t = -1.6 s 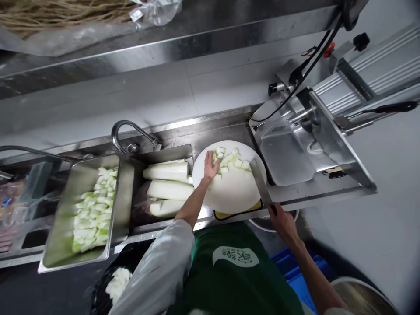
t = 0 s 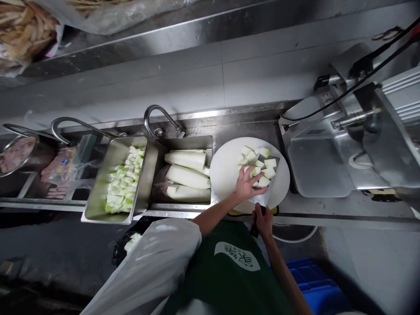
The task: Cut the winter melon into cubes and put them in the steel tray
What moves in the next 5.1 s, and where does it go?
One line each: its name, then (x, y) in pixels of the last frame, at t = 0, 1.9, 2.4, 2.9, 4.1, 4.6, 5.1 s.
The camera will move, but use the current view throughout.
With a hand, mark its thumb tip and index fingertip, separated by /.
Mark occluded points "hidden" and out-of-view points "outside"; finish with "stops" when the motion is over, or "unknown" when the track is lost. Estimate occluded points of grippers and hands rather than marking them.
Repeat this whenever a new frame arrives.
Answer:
steel cleaver with black handle: (264, 186) hidden (277, 179) (257, 169) (140, 163) (204, 156) (292, 189)
second bunch of winter melon cubes: (249, 155) (244, 156) (249, 162) (253, 161) (118, 180) hidden hidden
left hand: (267, 189)/(263, 175) (235, 157)/(230, 145) (245, 180)/(252, 163) (257, 174)/(260, 160) (103, 187)/(101, 176) (118, 184)/(123, 178) (230, 210)/(239, 205)

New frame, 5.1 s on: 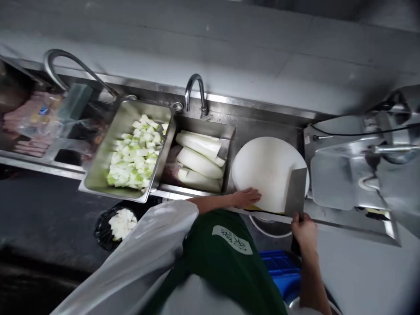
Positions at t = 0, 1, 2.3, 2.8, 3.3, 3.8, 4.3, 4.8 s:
steel cleaver with black handle: (296, 194) (277, 169) (265, 168) (268, 165) (268, 165) (268, 165) (268, 165) (264, 172)
large peeled winter melon slab: (199, 164) (199, 164) (198, 170) (201, 151) (196, 136) (194, 133) (195, 135) (230, 139)
left hand: (250, 205)/(259, 202) (171, 193)/(173, 192) (184, 171)/(182, 153) (193, 150)/(195, 135) (190, 135)/(191, 120) (188, 132)/(188, 118) (191, 138)/(189, 125) (227, 133)/(226, 106)
right hand: (295, 214)/(294, 216) (270, 189)/(273, 190) (282, 194)/(283, 189) (246, 150)/(243, 147) (208, 126)/(207, 124) (208, 123)/(209, 125) (229, 122)/(228, 122) (285, 199)/(285, 191)

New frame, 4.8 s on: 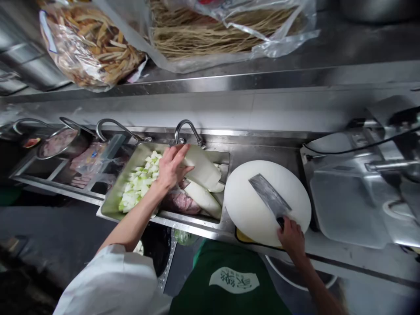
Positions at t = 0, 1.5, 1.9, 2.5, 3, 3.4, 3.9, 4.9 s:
steel cleaver with black handle: (270, 197) (284, 198) (268, 196) (276, 191) (279, 194) (278, 196) (260, 177) (251, 169)
large peeled winter melon slab: (201, 167) (254, 204) (260, 201) (261, 201) (264, 199) stops
left hand: (193, 163)/(188, 144) (255, 233)/(260, 216) (265, 218)/(261, 203) (257, 199)/(254, 186) (267, 189)/(267, 184) (261, 186)/(261, 182) (255, 178)/(253, 173) (256, 178)/(253, 174)
right hand: (283, 229)/(284, 219) (307, 227)/(306, 229) (293, 224)/(291, 224) (293, 215)/(294, 216) (299, 216)/(300, 219) (300, 217)/(302, 219) (284, 190)/(284, 193) (263, 175)/(264, 178)

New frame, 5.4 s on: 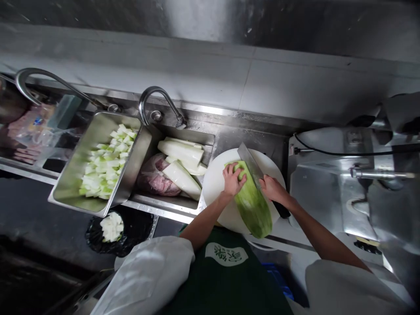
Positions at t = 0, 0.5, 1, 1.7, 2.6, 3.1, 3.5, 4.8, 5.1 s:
steel cleaver with black handle: (251, 165) (274, 200) (257, 178) (266, 214) (258, 183) (249, 168) (246, 166) (267, 219) (262, 211)
left hand: (245, 176)/(244, 171) (248, 177)/(246, 172) (247, 177)/(245, 172) (248, 176)/(245, 172) (242, 178)/(233, 167) stops
right hand: (259, 180)/(260, 185) (287, 217)/(292, 226) (265, 196)/(266, 201) (273, 239)/(272, 237) (267, 203)/(267, 207) (255, 188)/(255, 191) (252, 183)/(253, 185) (280, 245)/(280, 248) (267, 239)/(267, 239)

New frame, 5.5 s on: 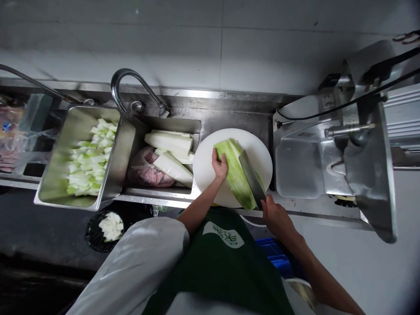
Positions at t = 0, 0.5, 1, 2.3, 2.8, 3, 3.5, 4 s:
steel cleaver with black handle: (252, 179) (241, 160) (232, 149) (243, 167) (239, 163) (240, 166) (249, 184) (249, 183)
right hand: (263, 203)/(263, 205) (250, 183)/(250, 185) (240, 169)/(241, 170) (254, 185)/(256, 188) (245, 181)/(247, 182) (249, 184)/(250, 185) (259, 209)/(259, 209) (257, 206)/(258, 206)

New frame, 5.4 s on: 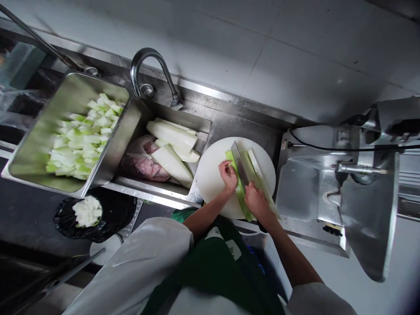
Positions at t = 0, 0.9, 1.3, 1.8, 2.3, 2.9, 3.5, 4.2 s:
steel cleaver with black handle: (240, 164) (237, 161) (235, 157) (234, 158) (240, 176) (244, 184) (246, 177) (255, 208)
left hand: (231, 164)/(232, 163) (233, 165)/(236, 165) (233, 166)/(236, 166) (234, 166)/(237, 165) (234, 167)/(237, 166) (239, 181)/(244, 177) (240, 177)/(243, 177) (236, 181)/(244, 179)
right hand: (248, 190)/(248, 189) (245, 189)/(244, 183) (240, 181)/(239, 179) (241, 184)/(240, 178) (247, 208)/(246, 198) (245, 198)/(246, 198) (250, 195)/(251, 195) (269, 237)/(268, 237)

